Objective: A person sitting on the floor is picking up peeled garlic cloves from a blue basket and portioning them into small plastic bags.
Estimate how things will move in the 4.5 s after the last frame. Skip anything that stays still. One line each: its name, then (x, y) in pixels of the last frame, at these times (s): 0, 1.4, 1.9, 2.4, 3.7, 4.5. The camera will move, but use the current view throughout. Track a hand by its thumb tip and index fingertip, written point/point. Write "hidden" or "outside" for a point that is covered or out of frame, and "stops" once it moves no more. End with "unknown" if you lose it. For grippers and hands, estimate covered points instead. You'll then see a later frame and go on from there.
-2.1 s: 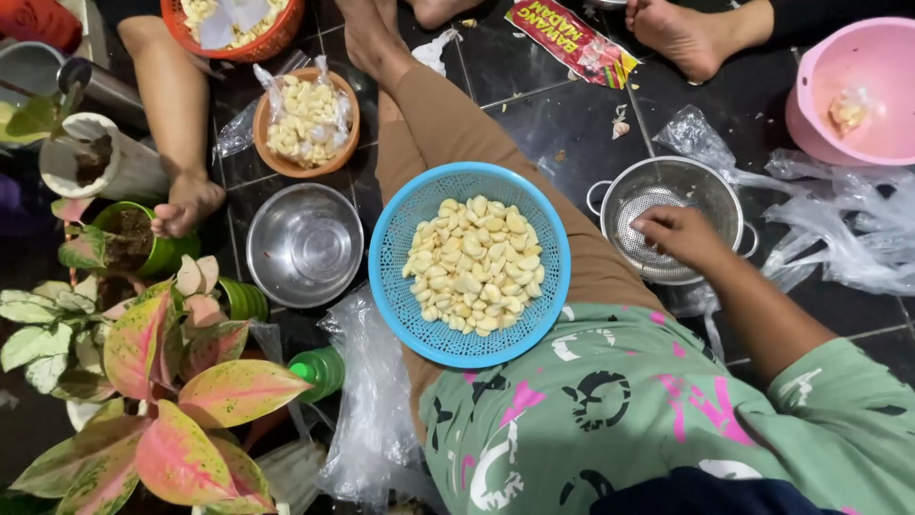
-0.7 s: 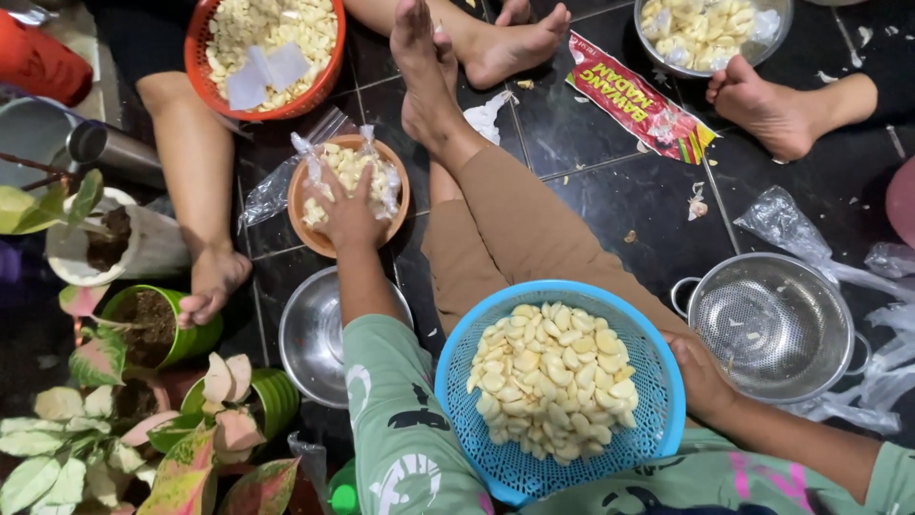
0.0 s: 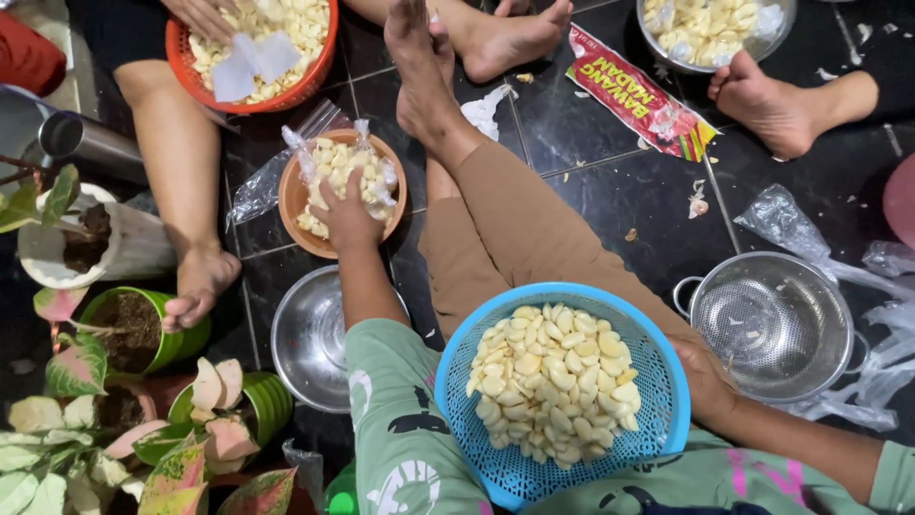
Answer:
blue plastic basket: (562, 393) (576, 413) (629, 504) stops
small clear plastic garlic bag: hidden (585, 446) (616, 511) outside outside outside
left hand: (382, 219)/(354, 173) (569, 462)/(555, 417) (610, 502)/(630, 489) outside outside outside
right hand: (669, 348)/(635, 343) (708, 367)/(686, 403) (753, 473)/(750, 485) outside outside/(636, 484) (681, 506)/(673, 473)

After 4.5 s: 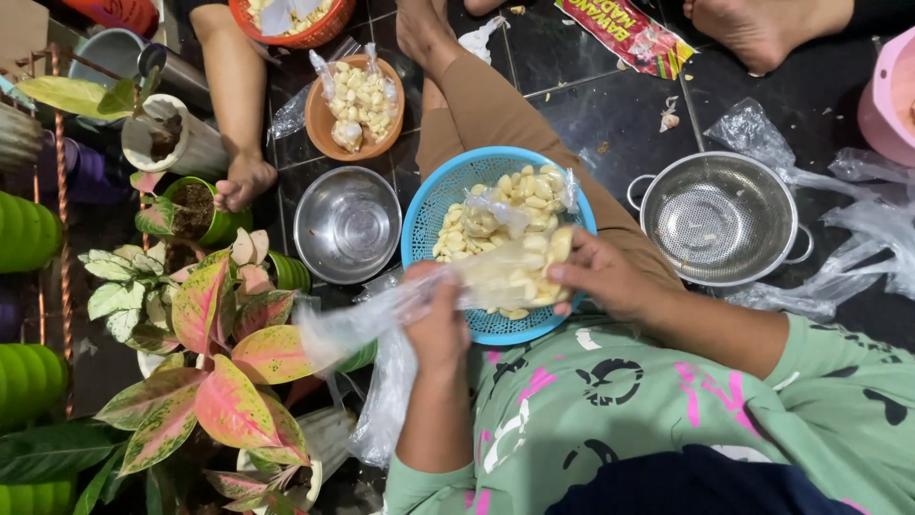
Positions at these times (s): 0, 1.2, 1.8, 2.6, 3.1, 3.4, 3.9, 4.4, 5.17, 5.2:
small clear plastic garlic bag: (500, 275) (500, 266) (498, 268) (354, 290) (405, 314) (399, 315) hidden hidden hidden hidden
small clear plastic garlic bag: (528, 223) (528, 223) (528, 223) (528, 223) (526, 220) (533, 232) (521, 317) (520, 310) (510, 280) (510, 277)
left hand: (460, 276)/(435, 272) (460, 266)/(458, 255) (481, 281)/(439, 224) (372, 320)/(335, 299) (435, 348)/(418, 316) (424, 348)/(416, 338) (525, 318)/(510, 305) (526, 311)/(531, 302) (396, 313)/(383, 296) (426, 306)/(406, 291)
right hand: (553, 267)/(554, 251) (527, 241)/(523, 226) (515, 226)/(516, 226) (571, 215)/(566, 195) (524, 226)/(528, 203) (541, 223)/(548, 232) (535, 291)/(543, 308) (631, 224)/(574, 226) (550, 282)/(536, 251) (549, 283)/(533, 252)

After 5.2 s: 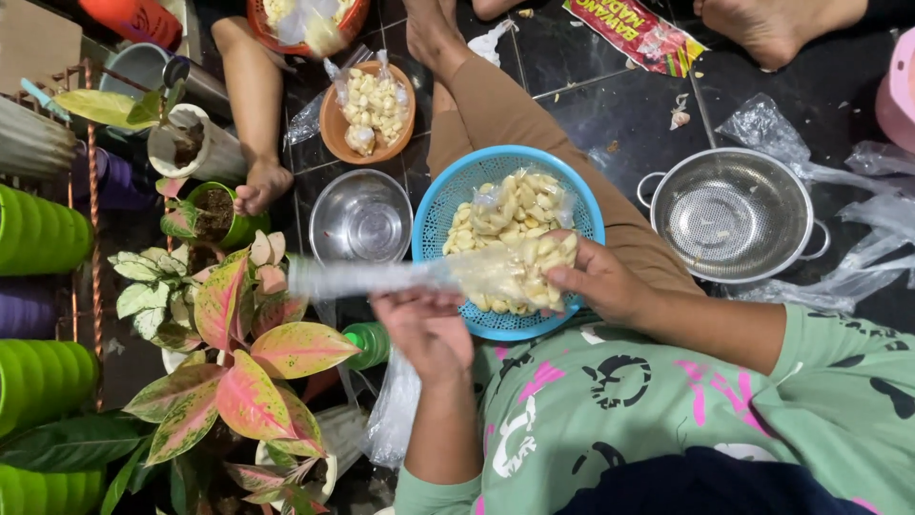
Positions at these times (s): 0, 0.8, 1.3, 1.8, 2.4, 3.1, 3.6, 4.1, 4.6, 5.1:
small clear plastic garlic bag: (512, 272) (616, 196) (535, 269) (516, 266) (502, 254) (457, 251) (411, 310) (409, 312) hidden hidden
small clear plastic garlic bag: (490, 209) (490, 209) (490, 209) (490, 209) hidden hidden (492, 203) (495, 197) (489, 301) (525, 315)
left hand: (430, 301)/(409, 286) (366, 305)/(347, 300) (509, 268)/(507, 262) (474, 274)/(474, 267) (458, 288)/(438, 261) (463, 301)/(436, 287) (447, 351)/(421, 321) (446, 357)/(440, 336) (500, 323)/(463, 277) (525, 300)/(506, 297)
right hand: (552, 278)/(536, 248) (657, 225)/(637, 185) (544, 281)/(523, 233) (538, 242)/(536, 231) (512, 211)/(507, 210) (513, 181)/(488, 149) (514, 205)/(504, 176) (498, 195)/(504, 183) (489, 297)/(499, 296) (507, 275)/(532, 299)

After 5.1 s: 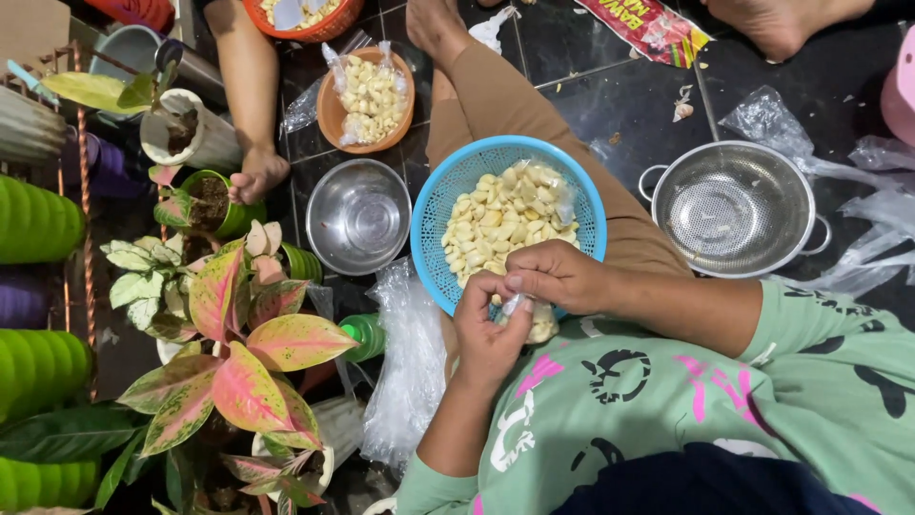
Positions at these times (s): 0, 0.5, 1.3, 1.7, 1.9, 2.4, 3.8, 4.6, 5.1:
small clear plastic garlic bag: (529, 315) (532, 294) (512, 285) (516, 282) (543, 245) (579, 193) (490, 250) (406, 309) (409, 311)
left hand: (529, 299)/(510, 296) (546, 313)/(525, 286) (421, 302)/(393, 300) (478, 292)/(453, 251) (376, 279)/(382, 270) (504, 273)/(522, 245) (498, 298)/(438, 208) (433, 341)/(402, 313) (444, 352)/(431, 329)
right hand: (512, 274)/(536, 298) (570, 219)/(580, 253) (547, 304)/(524, 252) (554, 279)/(528, 246) (601, 224)/(575, 193) (580, 228)/(569, 163) (517, 226)/(518, 223) (569, 219)/(556, 181) (562, 215)/(561, 189)

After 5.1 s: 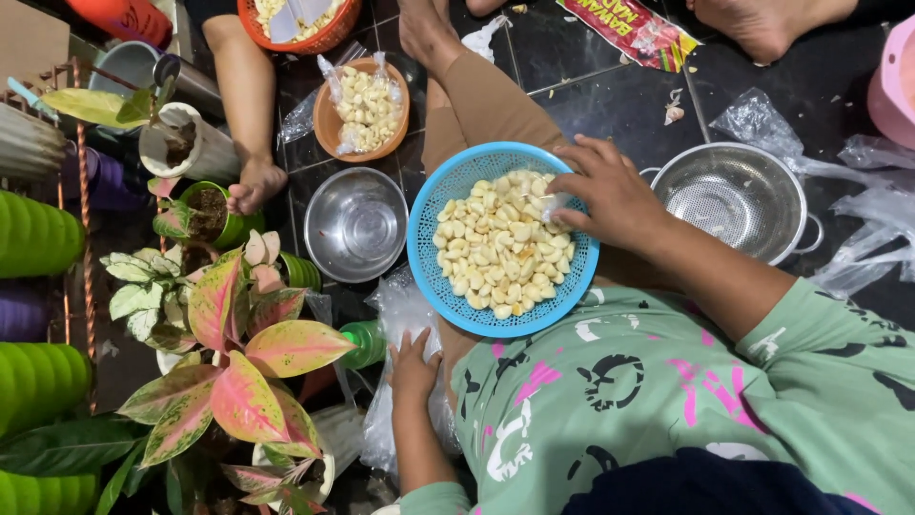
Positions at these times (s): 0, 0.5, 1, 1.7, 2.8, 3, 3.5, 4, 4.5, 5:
small clear plastic garlic bag: (538, 199) (577, 211) (587, 264) (580, 262) (556, 283) (556, 284) (556, 288) (556, 288) (549, 286) (556, 279)
peeled garlic clove: hidden hidden hidden hidden (515, 283) (528, 284) (533, 265) hidden hidden hidden
left hand: (442, 353)/(428, 330) (457, 301)/(459, 284) (493, 247)/(511, 219) (476, 297)/(485, 283) (518, 288)/(505, 278) (520, 284)/(515, 281) (526, 281)/(527, 291) (509, 281)/(516, 294) (553, 308)/(534, 270) (550, 288)/(551, 270)
right hand: (555, 213)/(554, 188) (582, 188)/(581, 191) (600, 236)/(596, 246) (587, 241)/(588, 249) (541, 287)/(534, 259) (536, 295)/(530, 275) (538, 270)/(537, 256) (543, 251)/(528, 215) (630, 161)/(640, 140) (599, 242)/(588, 232)

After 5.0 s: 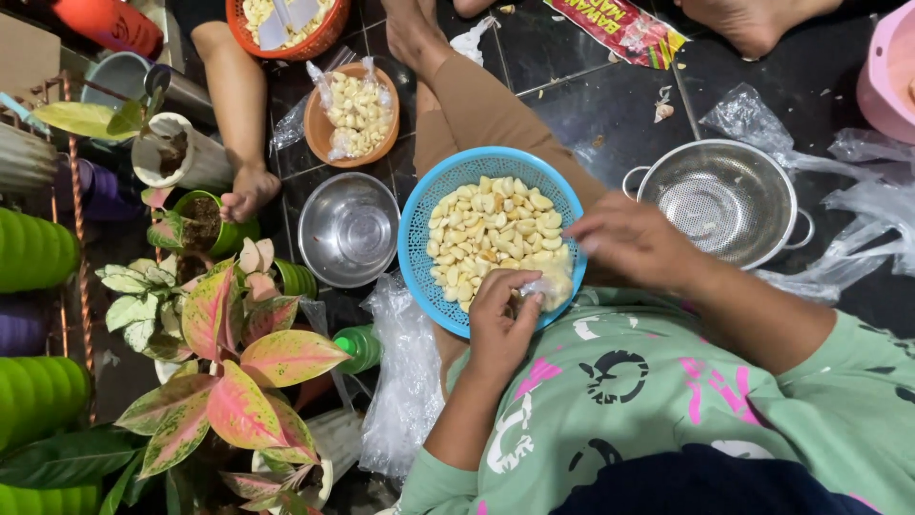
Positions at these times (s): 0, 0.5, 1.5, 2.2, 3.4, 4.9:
small clear plastic garlic bag: (545, 283) (533, 290) (504, 290) (506, 280) (509, 269) (392, 326)
left hand: (540, 292)/(540, 274) (528, 291)/(523, 290) (476, 285)/(475, 283) (438, 295)/(426, 294) (486, 263)/(481, 261) (433, 360)/(423, 324)
right hand: (588, 245)/(576, 234) (550, 273)/(551, 279) (535, 280)/(524, 247) (562, 272)/(547, 239) (527, 256)/(530, 248) (563, 228)/(544, 167)

